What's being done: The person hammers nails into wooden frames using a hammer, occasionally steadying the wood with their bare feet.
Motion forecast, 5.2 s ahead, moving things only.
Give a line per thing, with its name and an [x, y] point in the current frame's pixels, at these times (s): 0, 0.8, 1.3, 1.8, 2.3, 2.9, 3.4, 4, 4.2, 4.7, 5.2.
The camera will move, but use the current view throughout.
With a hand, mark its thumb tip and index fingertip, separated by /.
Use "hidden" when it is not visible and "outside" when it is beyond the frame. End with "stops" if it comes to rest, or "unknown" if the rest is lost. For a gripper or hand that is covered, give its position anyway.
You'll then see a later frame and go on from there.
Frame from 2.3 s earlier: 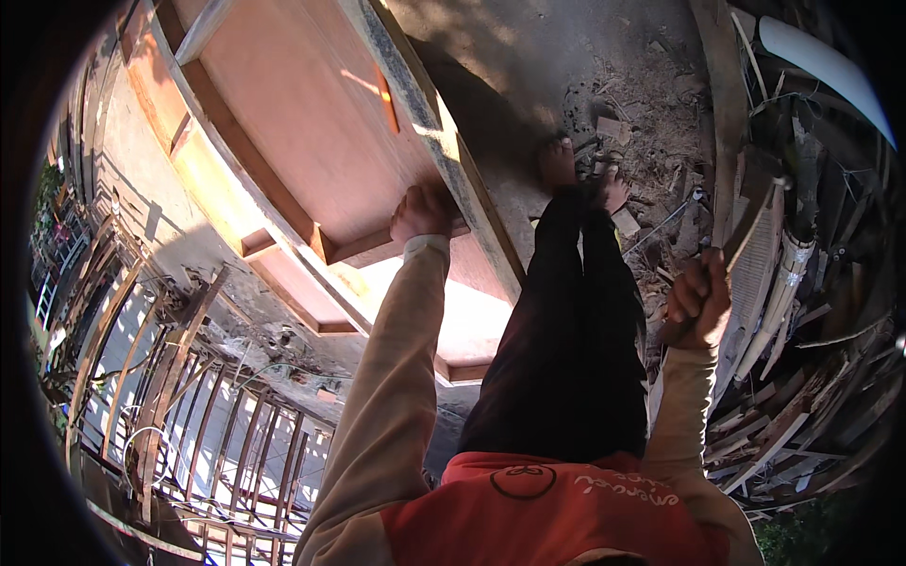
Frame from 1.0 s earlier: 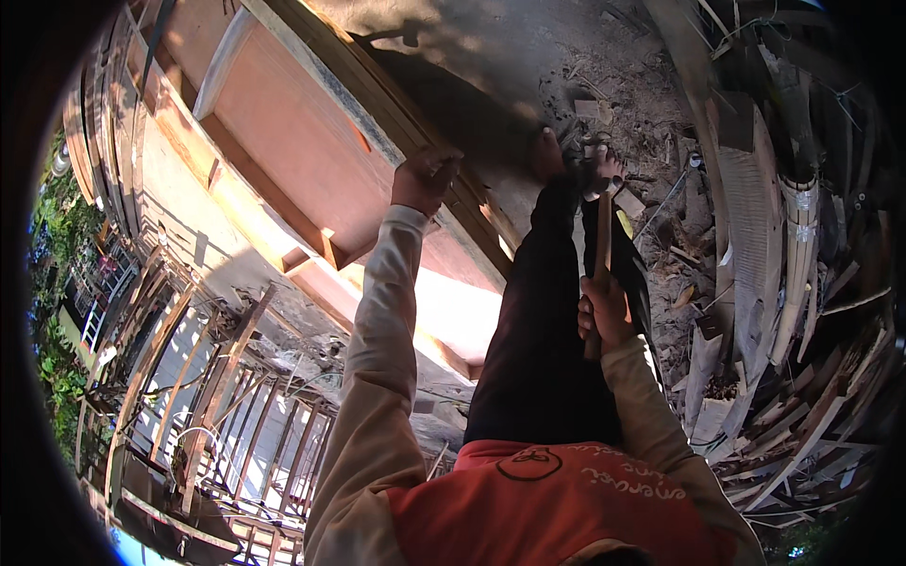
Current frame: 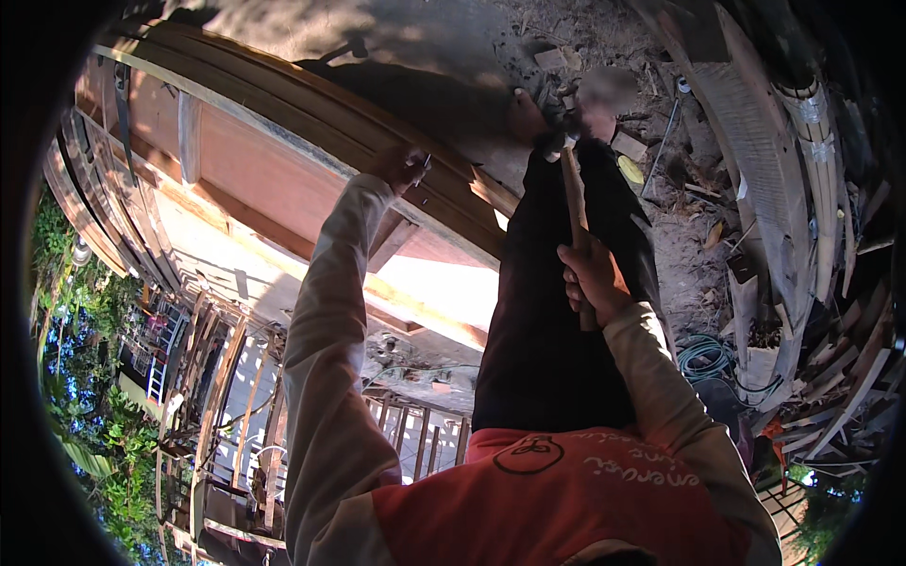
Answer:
ball-peen hammer with wooden handle: [576, 215] [492, 217] [466, 231] [485, 205] [506, 190] [548, 171] [639, 158] [461, 239] [619, 141] [641, 199] [471, 234]
steel nail: [423, 161] [418, 184] [413, 188] [420, 188] stops
left hand: [424, 170]/[421, 169] [416, 187]/[418, 184] [416, 188]/[419, 185] [421, 187]/[422, 185] [419, 195]/[419, 188] [417, 221]/[404, 200] [424, 216]/[411, 195] stops
right hand: [557, 249]/[573, 253] [494, 271]/[500, 266] [477, 270]/[487, 265] [485, 253]/[496, 254] [498, 234]/[507, 236] [526, 214]/[537, 224] [589, 176]/[589, 194] [480, 264]/[490, 268] [593, 156]/[590, 175] [598, 195]/[586, 216] [484, 255]/[493, 271]

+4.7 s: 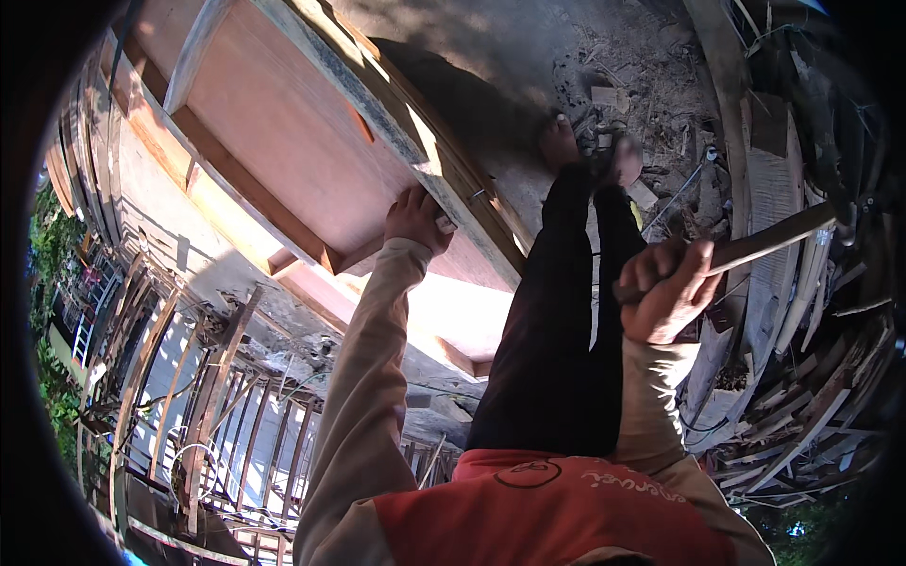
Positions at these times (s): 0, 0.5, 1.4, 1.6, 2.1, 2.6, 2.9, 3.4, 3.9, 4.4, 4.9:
ball-peen hammer with wooden handle: [736, 252] [530, 250] [525, 244] [695, 186] [656, 235] [502, 264] [610, 229] [500, 261] [768, 329] [565, 263] [530, 285]
right hand: [704, 240]/[680, 256] [544, 274]/[544, 292] [527, 279]/[531, 292] [654, 218]/[642, 233] [582, 257]/[580, 276] [523, 287]/[526, 296] [556, 259]/[554, 280] [492, 294]/[500, 305] [635, 294]/[627, 281] [585, 271]/[590, 275] [576, 279]/[571, 296]

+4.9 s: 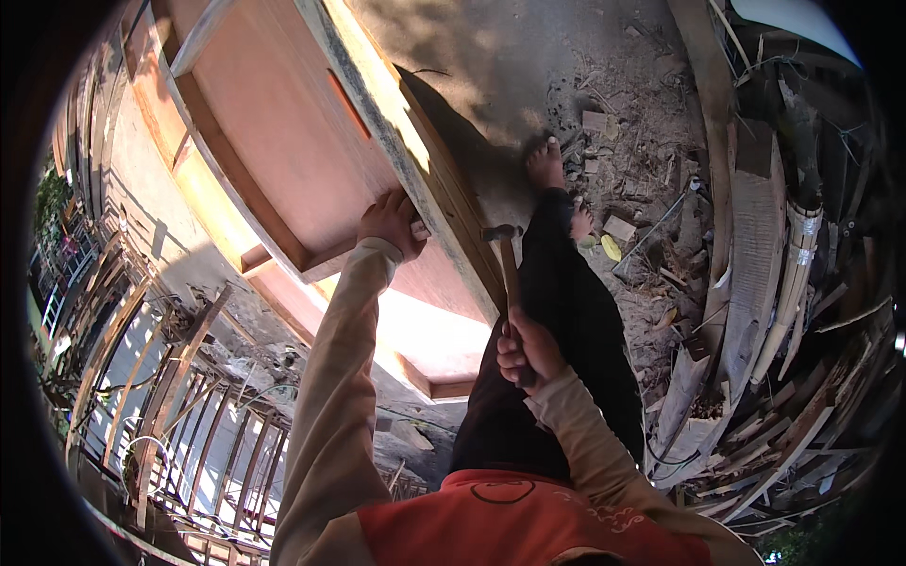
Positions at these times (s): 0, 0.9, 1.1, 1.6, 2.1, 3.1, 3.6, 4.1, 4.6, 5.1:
ball-peen hammer with wooden handle: [512, 294] [575, 291] [707, 323] hidden hidden hidden hidden hidden hidden hidden
left hand: [418, 225]/[417, 192] [424, 228]/[417, 190] [411, 247]/[383, 217] [476, 370]/[463, 363] [317, 167]/[316, 164] outside outside outside outside [149, 96]/[150, 103]
right hand: [562, 292]/[554, 310] [591, 316]/[581, 334] [698, 347]/[689, 360] [745, 291]/[742, 305] outside/[755, 2] unknown

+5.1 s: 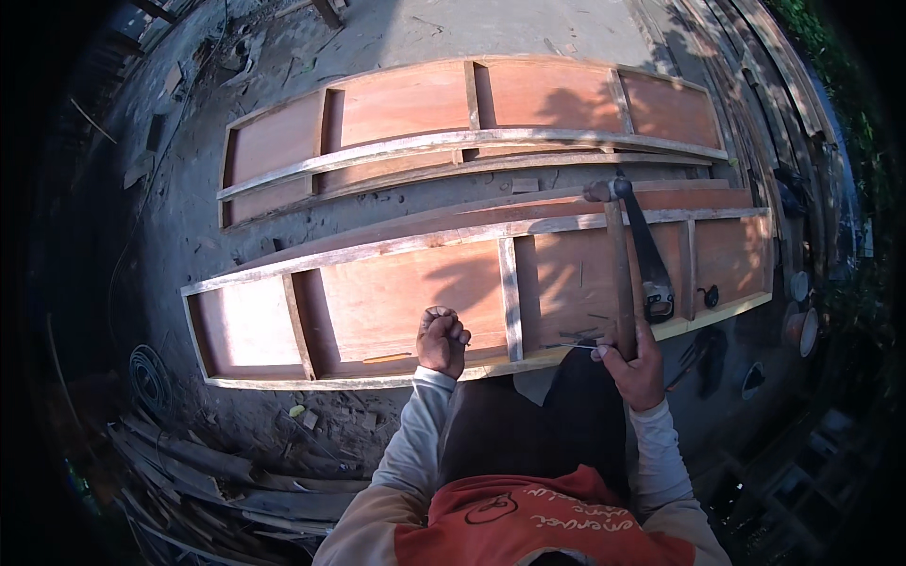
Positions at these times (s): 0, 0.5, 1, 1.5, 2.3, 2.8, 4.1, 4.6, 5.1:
ball-peen hammer with wooden handle: [620, 266] [485, 159] [560, 176] [537, 184] [538, 143] [542, 118] [550, 85] [545, 121] [538, 202]
steel nail: [583, 347] [484, 199] [469, 171] [487, 182] [485, 185] [484, 188] stops
left hand: [454, 315]/[450, 308] [504, 248]/[505, 238] [488, 212]/[486, 211] [505, 225]/[504, 224] [506, 225]/[505, 220] [507, 226]/[507, 222] [452, 220]/[447, 226] stops
right hand: [605, 346]/[614, 316] [515, 224]/[512, 193] [550, 191]/[549, 182] [536, 184]/[533, 182] [532, 152]/[534, 153] [531, 129]/[532, 133] [532, 99]/[533, 97] [529, 134]/[531, 125] [533, 176]/[529, 163]

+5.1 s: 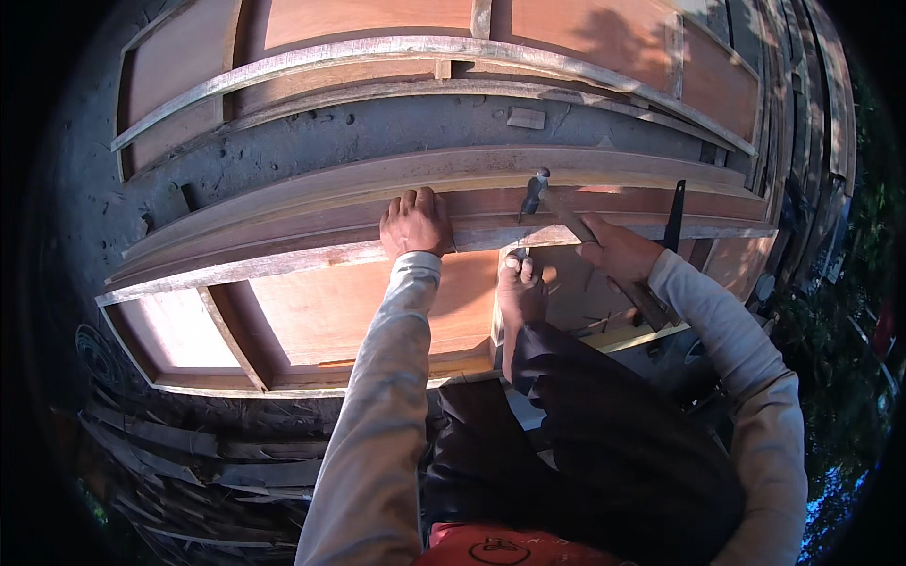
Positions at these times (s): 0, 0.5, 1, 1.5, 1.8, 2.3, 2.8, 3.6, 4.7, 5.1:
ball-peen hammer with wooden handle: [590, 243] [607, 217] [614, 122] [642, 89] [601, 140] [594, 253] [511, 363] [428, 454] [461, 416] [452, 415]
left hand: [429, 194]/[421, 197] [424, 200]/[416, 201] [424, 201]/[416, 205] [421, 200]/[414, 199] [418, 199]/[411, 194] [347, 212]/[347, 192] [438, 357]/[436, 335] [457, 361]/[456, 353] [479, 327]/[481, 334] [477, 330]/[480, 338]
right hand: [594, 199]/[587, 163] [592, 199]/[591, 187] [605, 147]/[606, 161] [614, 108]/[603, 115] [593, 151]/[587, 151] [584, 262]/[573, 260] [543, 393]/[534, 391] [431, 455]/[424, 450] [461, 422]/[452, 414] [454, 419]/[440, 417]

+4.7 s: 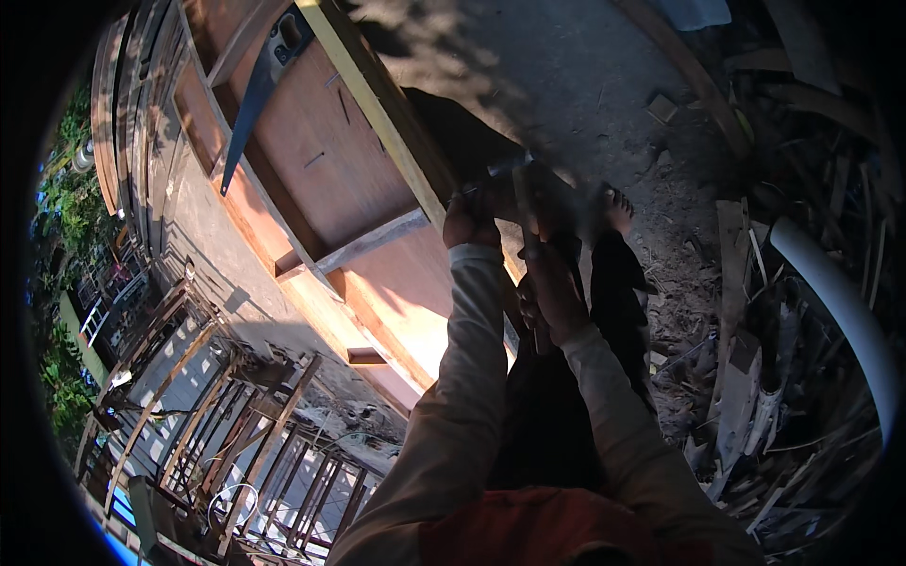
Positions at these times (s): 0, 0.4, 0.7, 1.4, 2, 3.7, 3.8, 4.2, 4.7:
ball-peen hammer with wooden handle: [531, 243] [535, 252] [524, 252] [597, 250] [653, 242] [697, 240] [621, 236] [564, 240] [520, 269]
left hand: [451, 194]/[463, 184] [455, 194]/[466, 184] [457, 193]/[468, 183] [457, 223]/[452, 214] [433, 221]/[418, 200] stops
right hand: [530, 252]/[522, 261] [538, 255]/[538, 272] [524, 263]/[523, 280] [584, 256]/[574, 272] [617, 231]/[608, 241] [636, 224]/[622, 245] [618, 229]/[602, 253] [583, 252]/[579, 269] [575, 250]/[570, 266]

